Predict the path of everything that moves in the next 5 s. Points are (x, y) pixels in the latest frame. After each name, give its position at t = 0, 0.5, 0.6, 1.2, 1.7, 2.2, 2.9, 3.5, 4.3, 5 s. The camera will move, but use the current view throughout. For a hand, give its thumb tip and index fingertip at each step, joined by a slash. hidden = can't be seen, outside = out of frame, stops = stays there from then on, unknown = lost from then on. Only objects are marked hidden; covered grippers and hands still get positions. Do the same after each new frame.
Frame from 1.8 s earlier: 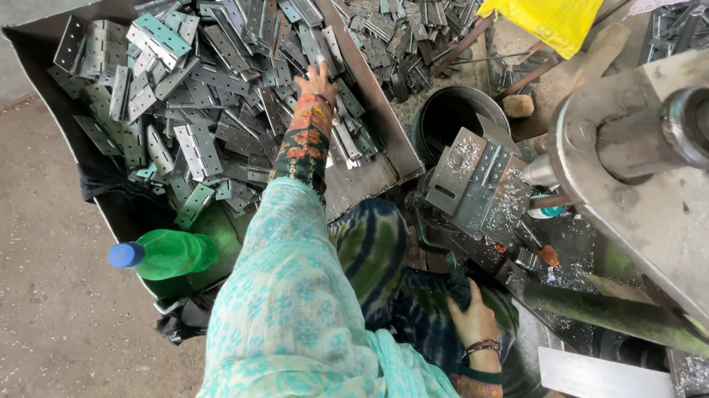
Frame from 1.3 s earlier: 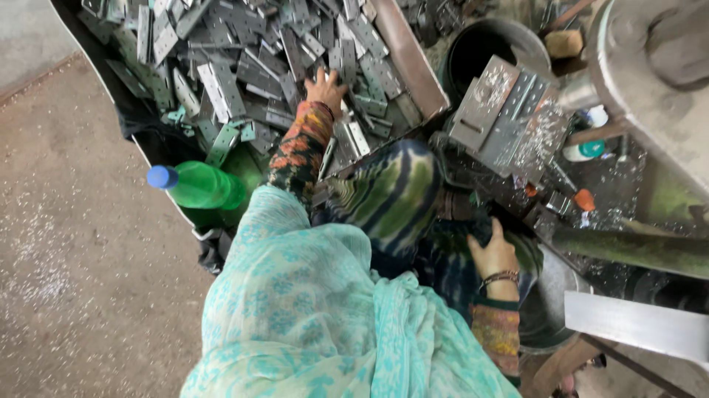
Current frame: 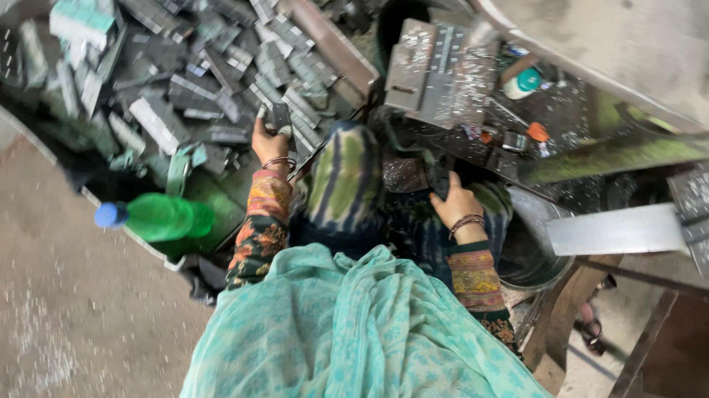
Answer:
steel hinge: (445, 53) (445, 53) (445, 53) (444, 45) (451, 41) (453, 39) hidden hidden hidden hidden
steel hinge: (277, 116) (439, 98) (438, 93) (433, 86) (440, 81) (442, 76) (442, 63) (440, 69) (444, 69) (444, 63)
black machine lever handle: (440, 180) (442, 179) (442, 180) (435, 190) (431, 199) (429, 205) (430, 199) (430, 202) (432, 203) (437, 197)
left hand: (288, 129)/(266, 107) (428, 133)/(439, 109) (429, 127)/(438, 108) (428, 121)/(428, 110) (427, 112)/(427, 101) (428, 106)/(430, 97) (431, 98)/(429, 92) (428, 116)/(423, 104) (432, 112)/(423, 105) (430, 101)/(432, 90)
right hand: (432, 197)/(452, 170) (434, 199)/(456, 171) (434, 199)/(457, 173) (428, 207)/(449, 184) (422, 212)/(443, 189) (417, 215)/(440, 196) (421, 213)/(441, 194) (422, 214)/(443, 195) (423, 214)/(445, 195) (430, 211)/(451, 190)

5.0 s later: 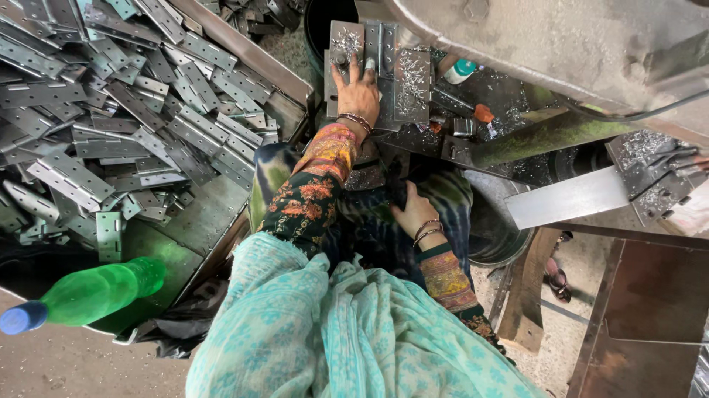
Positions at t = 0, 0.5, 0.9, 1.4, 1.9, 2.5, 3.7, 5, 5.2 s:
steel hinge: (380, 50) (382, 44) (374, 69) (373, 93) (415, 107) (380, 100) (378, 71) (378, 52) (380, 47)
black machine lever handle: (398, 192) (389, 200) (397, 188) (396, 187) (394, 166) hidden (390, 194) stops
left hand: (373, 93)/(373, 81) (374, 88)/(374, 71) (363, 123)/(365, 108) (369, 126)/(367, 115) (391, 109)/(392, 101) (376, 131)/(371, 111) (379, 111)/(372, 104) (376, 88)/(372, 76) (374, 93)/(370, 83)
right hand: (394, 207)/(411, 181) (382, 209)/(400, 186) (392, 202)/(411, 175) (388, 202)/(409, 175) (415, 133)/(430, 117) (393, 146)/(389, 115) (382, 207)/(399, 185) stops

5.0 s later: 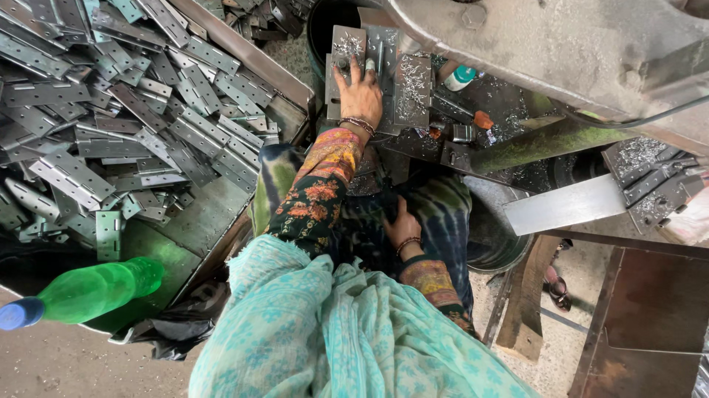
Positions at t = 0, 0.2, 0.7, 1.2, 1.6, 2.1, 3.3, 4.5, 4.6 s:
steel hinge: hidden hidden hidden hidden (228, 131) (200, 119) (374, 98) (377, 95) (376, 92)
black machine lever handle: (389, 207) (391, 202) (395, 200) (392, 203) (390, 195) (390, 194) (397, 191) (396, 175) (396, 175)
left hand: (378, 92)/(374, 81) (376, 98)/(372, 87) (381, 92)/(376, 81) (380, 100)/(376, 79) (240, 137)/(220, 116) (219, 135)/(188, 125) (350, 92)/(342, 62) (369, 131)/(385, 113) (375, 137)/(382, 112)
right hand: (383, 219)/(401, 193) (383, 213)/(401, 190) (387, 210)/(405, 187) (384, 208)/(406, 182) (385, 203)/(403, 176) (387, 204)/(407, 175) (388, 204)/(408, 175) (386, 196)/(405, 160) (384, 184)/(405, 141)

